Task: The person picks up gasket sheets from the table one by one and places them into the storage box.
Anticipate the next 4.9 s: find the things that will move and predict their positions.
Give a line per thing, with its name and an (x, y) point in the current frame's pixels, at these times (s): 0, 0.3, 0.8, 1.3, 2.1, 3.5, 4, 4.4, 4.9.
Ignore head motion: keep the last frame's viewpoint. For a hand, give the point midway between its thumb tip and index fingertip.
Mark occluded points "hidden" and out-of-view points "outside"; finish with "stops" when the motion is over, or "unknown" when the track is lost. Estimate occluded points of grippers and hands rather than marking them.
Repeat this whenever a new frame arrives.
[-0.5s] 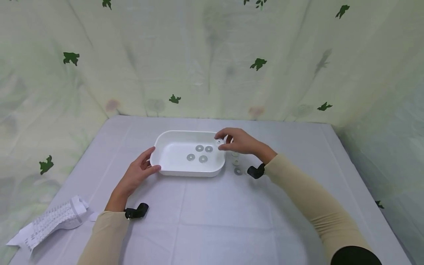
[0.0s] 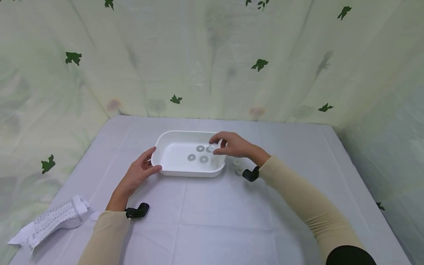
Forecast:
round metal gasket: (237, 154) (237, 154) (237, 154) (237, 154) (237, 153) (236, 150) (227, 139) (211, 139) (195, 151)
right hand: (206, 148) (205, 149) (218, 144) (236, 148) (231, 152) (230, 149) (220, 139) (204, 140) (189, 151)

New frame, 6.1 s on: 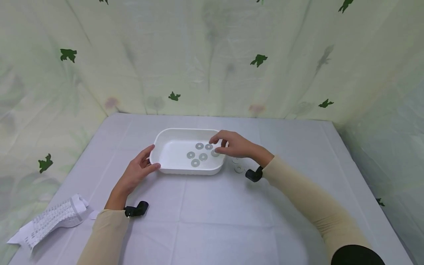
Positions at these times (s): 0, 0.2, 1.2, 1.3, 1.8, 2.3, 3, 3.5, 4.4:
round metal gasket: (249, 169) (249, 169) (249, 168) (249, 168) (248, 168) (248, 168) (245, 156) (240, 143) (214, 147)
right hand: (207, 147) (221, 151) (242, 168) (242, 168) (242, 169) (241, 169) (239, 158) (233, 143) (208, 148)

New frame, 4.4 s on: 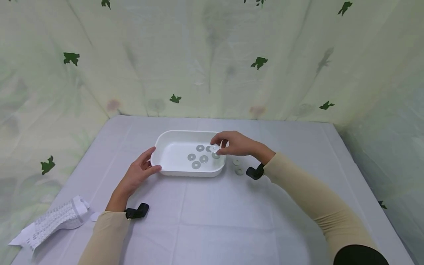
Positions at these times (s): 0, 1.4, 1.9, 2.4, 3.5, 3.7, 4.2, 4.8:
round metal gasket: (215, 149) (214, 164) stops
round metal gasket: (237, 162) (237, 162) (237, 162) (237, 160) (237, 161) (238, 161) (237, 161) (236, 141)
right hand: (209, 149) (230, 150) (231, 157) (231, 160) (233, 161) (233, 161) (232, 162) (228, 143)

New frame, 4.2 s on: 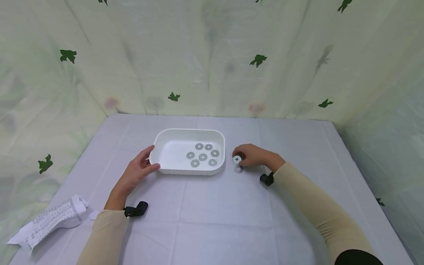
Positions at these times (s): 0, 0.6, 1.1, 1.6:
round metal gasket: (237, 160) (235, 139) (213, 128) (197, 129)
right hand: (231, 160) (227, 141) (207, 130) (191, 131)

